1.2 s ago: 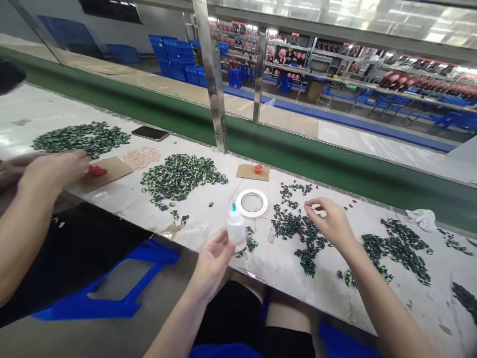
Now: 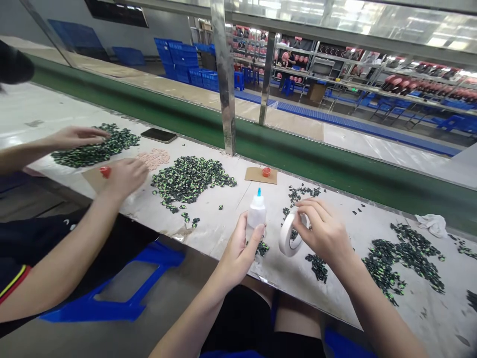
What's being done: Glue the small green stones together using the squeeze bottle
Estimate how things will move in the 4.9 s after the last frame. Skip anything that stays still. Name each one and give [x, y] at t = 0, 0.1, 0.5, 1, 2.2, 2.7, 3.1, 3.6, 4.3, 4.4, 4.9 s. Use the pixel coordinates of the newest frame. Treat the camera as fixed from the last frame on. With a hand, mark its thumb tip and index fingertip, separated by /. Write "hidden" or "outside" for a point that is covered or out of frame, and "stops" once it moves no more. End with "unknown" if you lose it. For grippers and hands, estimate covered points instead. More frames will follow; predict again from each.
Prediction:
translucent squeeze bottle with blue tip: [256, 215] [263, 221] [286, 248] [298, 261] [308, 282] [309, 272] [309, 266] [310, 266] [315, 270] [315, 271] [317, 275]
white tape roll: [291, 232] [294, 239] [318, 273] [322, 269] [338, 301] [336, 292] [348, 294] [345, 285] [331, 289] [333, 291] [345, 296]
left hand: [262, 223]/[265, 220] [269, 232]/[273, 230] [290, 262]/[298, 254] [300, 278]/[301, 247] [300, 286]/[310, 263] [308, 283]/[308, 257] [312, 278]/[310, 259] [313, 275]/[312, 256] [318, 278]/[326, 258] [317, 279]/[327, 260] [319, 283]/[326, 263]
right hand: [297, 213]/[291, 218] [307, 226]/[301, 230] [327, 257]/[324, 263] [328, 257]/[331, 258] [345, 285]/[346, 284] [352, 280]/[345, 273] [374, 290]/[354, 281] [372, 277]/[356, 278] [353, 267]/[335, 270] [352, 267]/[334, 270] [345, 268]/[344, 252]

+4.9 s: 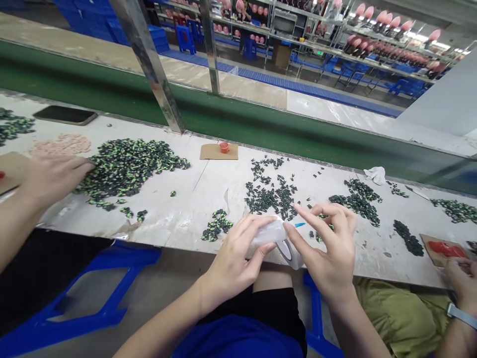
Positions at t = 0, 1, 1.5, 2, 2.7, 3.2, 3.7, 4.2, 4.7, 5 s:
translucent squeeze bottle with blue tip: [269, 234] [255, 229] [258, 234] [260, 234] [264, 233] [261, 227] [258, 226] [251, 229] [256, 232] [255, 226]
white tape roll: [289, 246] [287, 241] [294, 243] [298, 237] [297, 230] [294, 229] [291, 228] [290, 233] [301, 243] [296, 220]
left hand: [270, 240]/[277, 221] [254, 232]/[256, 217] [250, 239]/[259, 227] [249, 226]/[261, 241] [259, 222]/[270, 237] [267, 233]/[264, 228] [258, 232]/[260, 229] [254, 236]/[252, 224] [252, 238]/[258, 226] [251, 229]/[261, 226]
right hand: [292, 221]/[288, 206] [276, 244]/[279, 230] [280, 236]/[276, 232] [284, 234]/[281, 232] [284, 229]/[282, 229] [286, 227]/[284, 229] [281, 227]/[275, 209] [279, 232]/[265, 225] [285, 239]/[278, 230] [287, 229]/[278, 224]

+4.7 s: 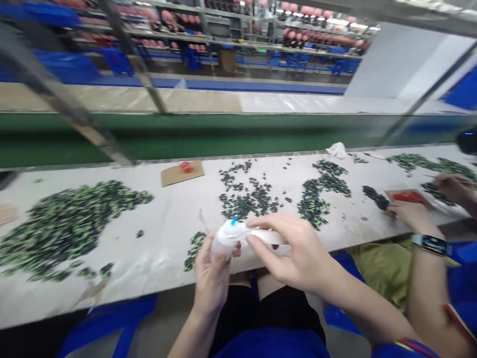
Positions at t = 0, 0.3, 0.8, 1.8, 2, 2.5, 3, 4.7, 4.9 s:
translucent squeeze bottle with blue tip: [226, 240] [224, 234] [225, 248] [237, 247] [228, 240] [224, 238] [222, 248] [206, 243] [210, 237]
white tape roll: [266, 235] [257, 215] [258, 227] [256, 229] [255, 224] [250, 220] [241, 212] hidden [219, 227]
left hand: [220, 248]/[229, 233] [217, 240]/[233, 232] [209, 247]/[242, 247] [249, 255]/[246, 248] [238, 250]/[236, 234] [227, 246]/[229, 239] [207, 249]/[241, 252] [222, 244]/[217, 236] [214, 234]/[213, 230]
right hand: [250, 237]/[243, 231] [249, 227]/[241, 226] [240, 236]/[231, 231] [243, 231]/[234, 226] [239, 227]/[239, 222] [239, 225]/[237, 203] [234, 231]/[231, 206] unknown

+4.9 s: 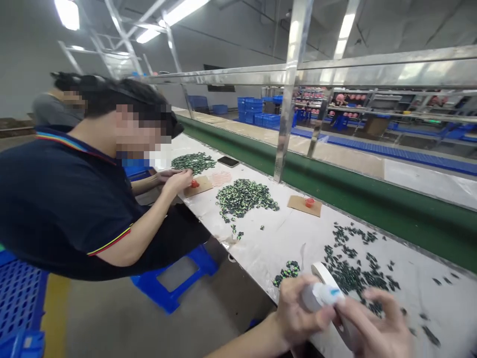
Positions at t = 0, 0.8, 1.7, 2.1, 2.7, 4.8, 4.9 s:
translucent squeeze bottle with blue tip: [320, 298] [251, 262] [295, 274] [315, 301] [333, 321] outside outside
white tape roll: [333, 298] [332, 264] [306, 234] stops
left hand: [331, 303]/[323, 294] [251, 254]/[275, 267] [289, 266]/[301, 270] [310, 292]/[323, 300] [333, 314]/[338, 328] unknown
right hand: [328, 283]/[355, 290] [330, 247]/[349, 251] [303, 280]/[301, 258] [317, 306]/[319, 281] [336, 326]/[341, 291] outside outside

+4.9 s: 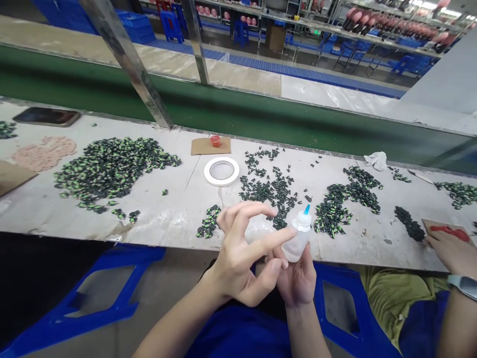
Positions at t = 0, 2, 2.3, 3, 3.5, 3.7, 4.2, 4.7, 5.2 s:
translucent squeeze bottle with blue tip: [297, 236] [323, 239] [324, 241] [320, 235] [310, 228] [310, 229] [294, 229] [280, 229] [279, 228]
right hand: [306, 238]/[280, 253] [331, 242]/[313, 244] [335, 241]/[320, 241] [330, 235]/[318, 231] [321, 228]/[316, 223] [318, 226]/[313, 223] [297, 226]/[297, 228] [278, 227]/[279, 229] [277, 225]/[278, 231]

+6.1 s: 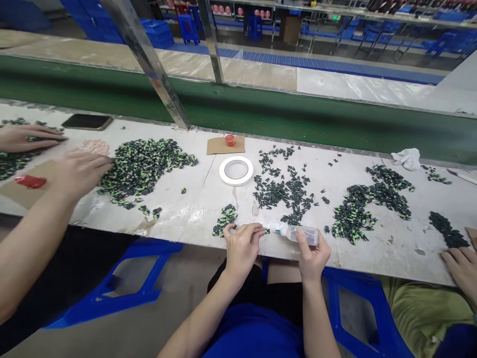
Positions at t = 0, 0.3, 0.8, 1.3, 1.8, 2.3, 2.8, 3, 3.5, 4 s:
translucent squeeze bottle with blue tip: [300, 234] [292, 219] [259, 214] [257, 211] stops
small green and black stone: [267, 231] [268, 231] [261, 236] [262, 234] [263, 231] [267, 232] [274, 239] [276, 241] [279, 247] [282, 252]
small dark green stone: hidden hidden hidden hidden [283, 218] [271, 231] [276, 238] [278, 240] [280, 246] [285, 250]
left hand: [259, 228]/[263, 231] [261, 229]/[268, 230] [254, 234]/[260, 237] [259, 233]/[262, 237] [257, 231]/[265, 231] [260, 231]/[269, 230] [270, 240]/[277, 237] [272, 242]/[276, 240] [275, 246]/[280, 250] [274, 252]/[268, 240]
right hand: [300, 229]/[300, 236] [288, 225]/[303, 220] [264, 215]/[267, 198] [272, 204]/[268, 209] [286, 216]/[284, 215] [273, 233]/[269, 232] [279, 242]/[275, 243] [281, 243]/[283, 232] [280, 245]/[293, 236] [289, 249]/[290, 245]

